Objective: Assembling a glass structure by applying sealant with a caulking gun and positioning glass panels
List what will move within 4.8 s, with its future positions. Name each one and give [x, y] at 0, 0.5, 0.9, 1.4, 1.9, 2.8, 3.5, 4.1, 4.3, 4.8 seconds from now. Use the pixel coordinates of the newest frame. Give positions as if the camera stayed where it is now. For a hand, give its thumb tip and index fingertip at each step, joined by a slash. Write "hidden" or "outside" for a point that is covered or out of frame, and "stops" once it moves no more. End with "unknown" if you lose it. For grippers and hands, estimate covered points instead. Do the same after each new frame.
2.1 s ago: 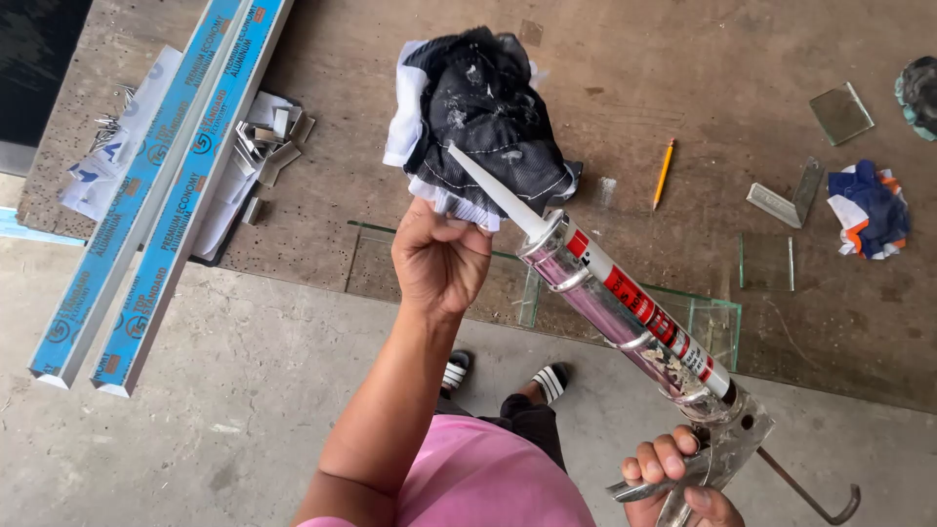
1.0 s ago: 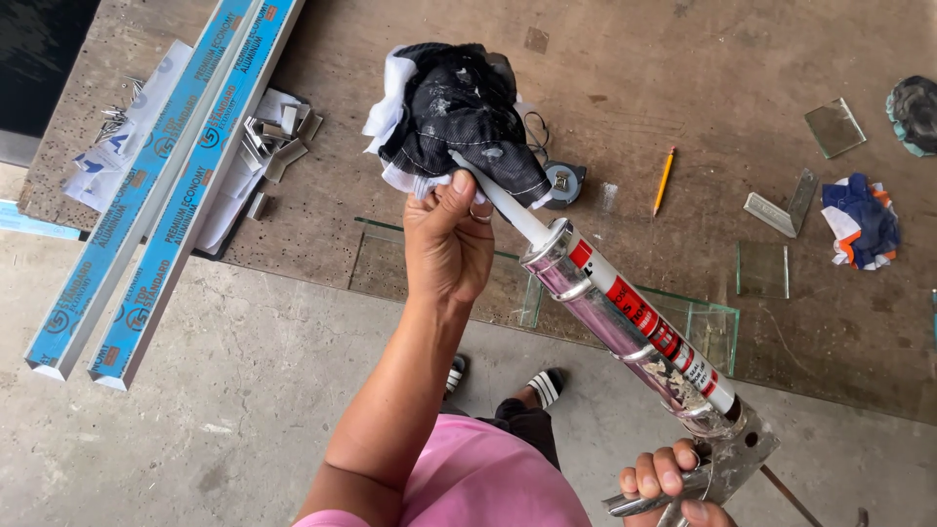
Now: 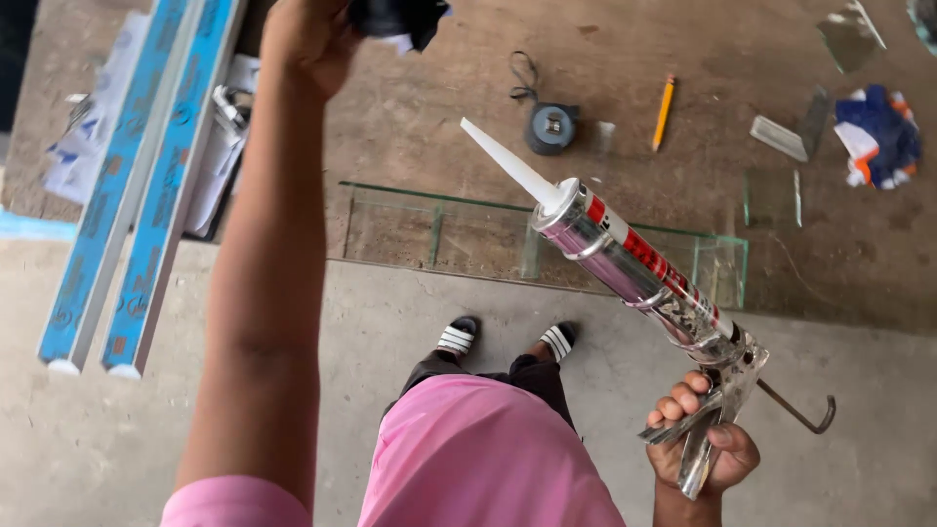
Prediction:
metal caulking gun with sealant tube: [644, 278] [755, 396] outside outside outside outside outside outside outside outside
right hand: [715, 435]/[703, 390] outside/[747, 504] outside outside [912, 521]/[933, 517] outside outside outside outside outside

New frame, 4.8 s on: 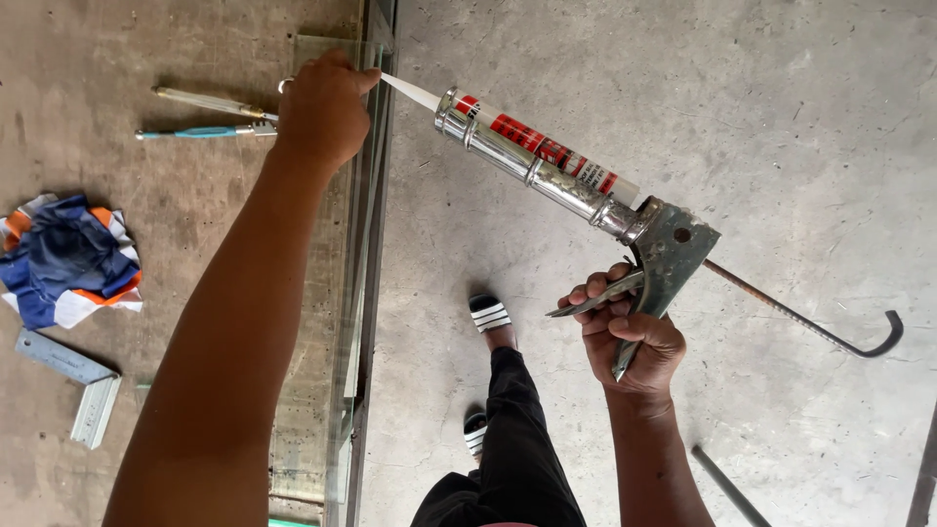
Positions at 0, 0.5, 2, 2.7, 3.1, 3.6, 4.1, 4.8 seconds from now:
metal caulking gun with sealant tube: [550, 171] [548, 206] [530, 372] [517, 449] [514, 474] [510, 515] outside outside
left hand: [347, 101]/[377, 70] [344, 136]/[377, 104] [344, 273]/[372, 242] [341, 343]/[367, 310] [349, 367]/[360, 357] [347, 403]/[359, 392] [342, 439]/[344, 432] [340, 471]/[330, 451]
right hand: [618, 328]/[614, 278] [617, 360]/[613, 310] [594, 519]/[590, 470] outside outside outside outside outside

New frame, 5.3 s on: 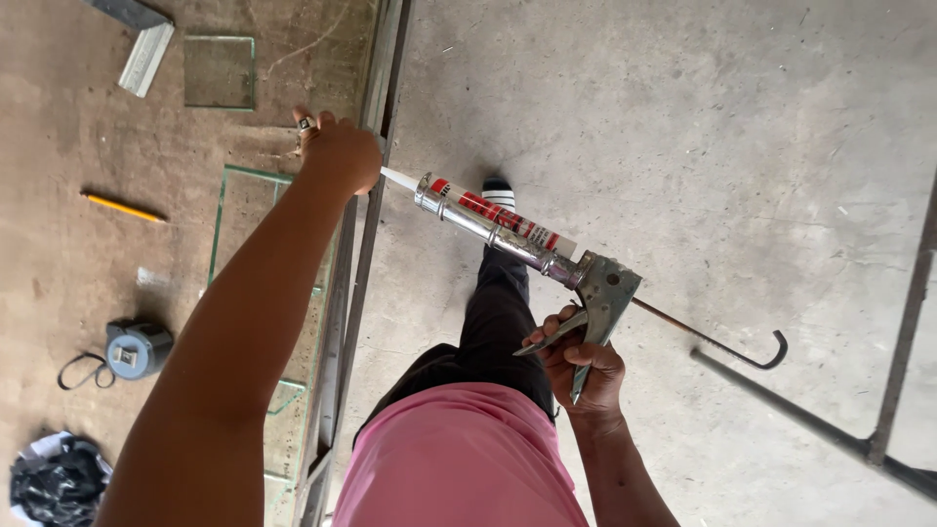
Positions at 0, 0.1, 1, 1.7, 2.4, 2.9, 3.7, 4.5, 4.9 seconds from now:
metal caulking gun with sealant tube: [509, 234] [510, 239] [584, 255] [496, 298] [531, 284] [540, 278] [508, 285] [517, 289] [427, 394]
left hand: [359, 166]/[359, 156] [357, 159]/[357, 146] [166, 448]/[168, 423] [367, 310]/[351, 300] [338, 276]/[341, 309] [333, 279]/[341, 305] [366, 303]/[320, 291] [419, 320]/[420, 279] [443, 381]/[415, 376]
right hand: [567, 362]/[563, 315] [575, 365]/[566, 314] [683, 360]/[656, 306] [620, 389]/[590, 349] [651, 379]/[622, 338] [662, 372]/[632, 332] [633, 376]/[602, 336] [638, 371]/[607, 335] [537, 292]/[547, 296]

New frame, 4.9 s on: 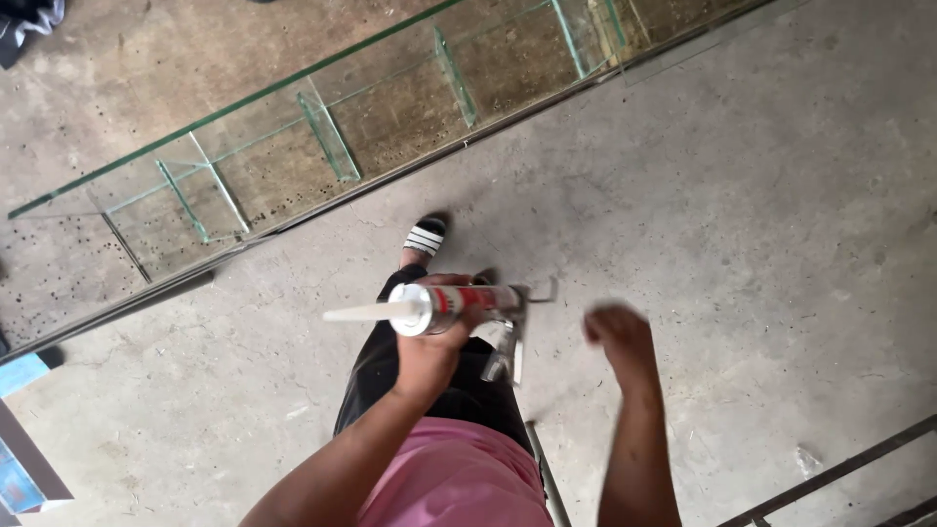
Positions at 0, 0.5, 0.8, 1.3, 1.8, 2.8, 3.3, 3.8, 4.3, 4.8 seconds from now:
metal caulking gun with sealant tube: [461, 307] [392, 326] [393, 319] [390, 307] [386, 305] [389, 305] [472, 278] [568, 306] [572, 306] [562, 294]
left hand: [489, 314]/[464, 284] [399, 325]/[383, 303] [399, 319]/[382, 298] [396, 310]/[380, 289] [391, 307]/[374, 286] [397, 310]/[377, 281] [444, 260]/[448, 263] [549, 284]/[543, 255] [486, 178]/[458, 141] [486, 167]/[463, 133]
right hand: [580, 317]/[580, 325] [487, 138]/[506, 141] [479, 131]/[499, 137] [479, 130]/[498, 134] [480, 130]/[498, 137] [510, 198]/[506, 196] [526, 284]/[485, 276] [604, 405]/[586, 417] [585, 444]/[587, 413] [580, 436]/[581, 401]

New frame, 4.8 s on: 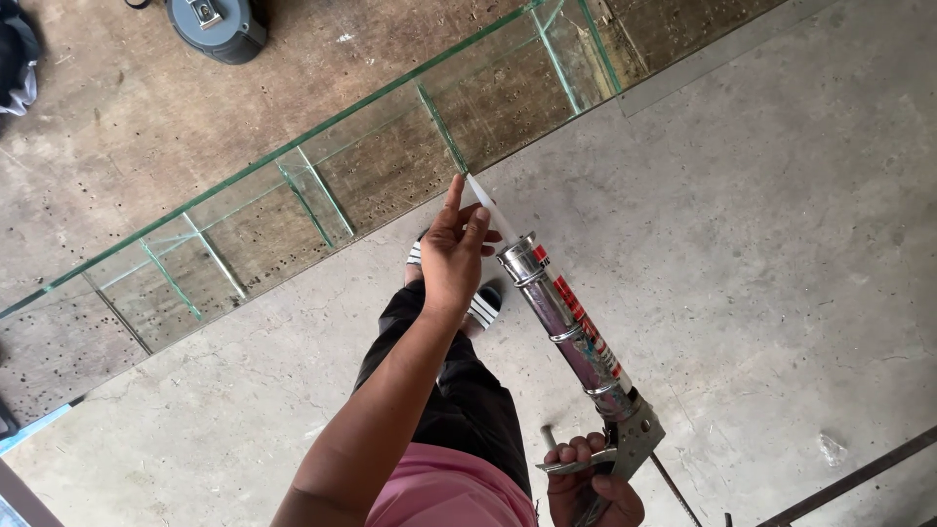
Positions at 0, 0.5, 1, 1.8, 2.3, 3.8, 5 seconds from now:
metal caulking gun with sealant tube: [571, 331] [567, 328] [563, 328] [559, 330] [559, 332] [577, 353] hidden
left hand: [483, 213]/[457, 177] [471, 216]/[459, 178] [471, 217]/[461, 179] [474, 222]/[459, 180] [472, 222]/[458, 181] [475, 229]/[461, 182] [343, 290]/[323, 271]
right hand: [598, 483]/[597, 444] [595, 477]/[593, 441] [591, 478]/[589, 442] [589, 477]/[587, 446] [590, 480]/[590, 449] [628, 521]/[613, 487] unknown

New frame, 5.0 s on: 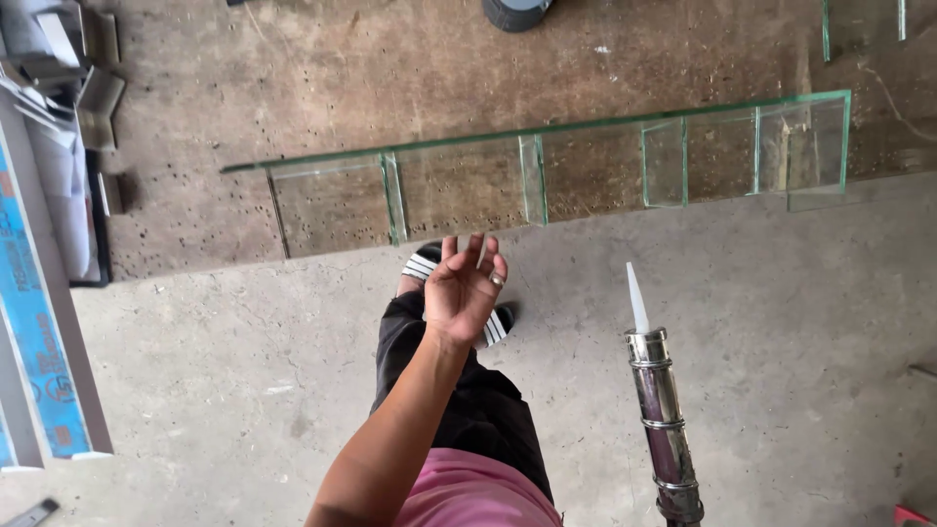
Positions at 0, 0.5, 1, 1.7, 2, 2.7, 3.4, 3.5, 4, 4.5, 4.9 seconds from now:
metal caulking gun with sealant tube: hidden [572, 420] [552, 396] [541, 397] [542, 396] [544, 395] [544, 401] [543, 401] [545, 407] [546, 418] [548, 424]
left hand: [470, 258]/[458, 233] [476, 270]/[478, 285] [535, 268]/[517, 224] [525, 252]/[520, 218] [524, 252]/[520, 219] [525, 252]/[521, 220] [527, 253]/[523, 221] [527, 254]/[523, 221] [531, 257]/[528, 222] stops

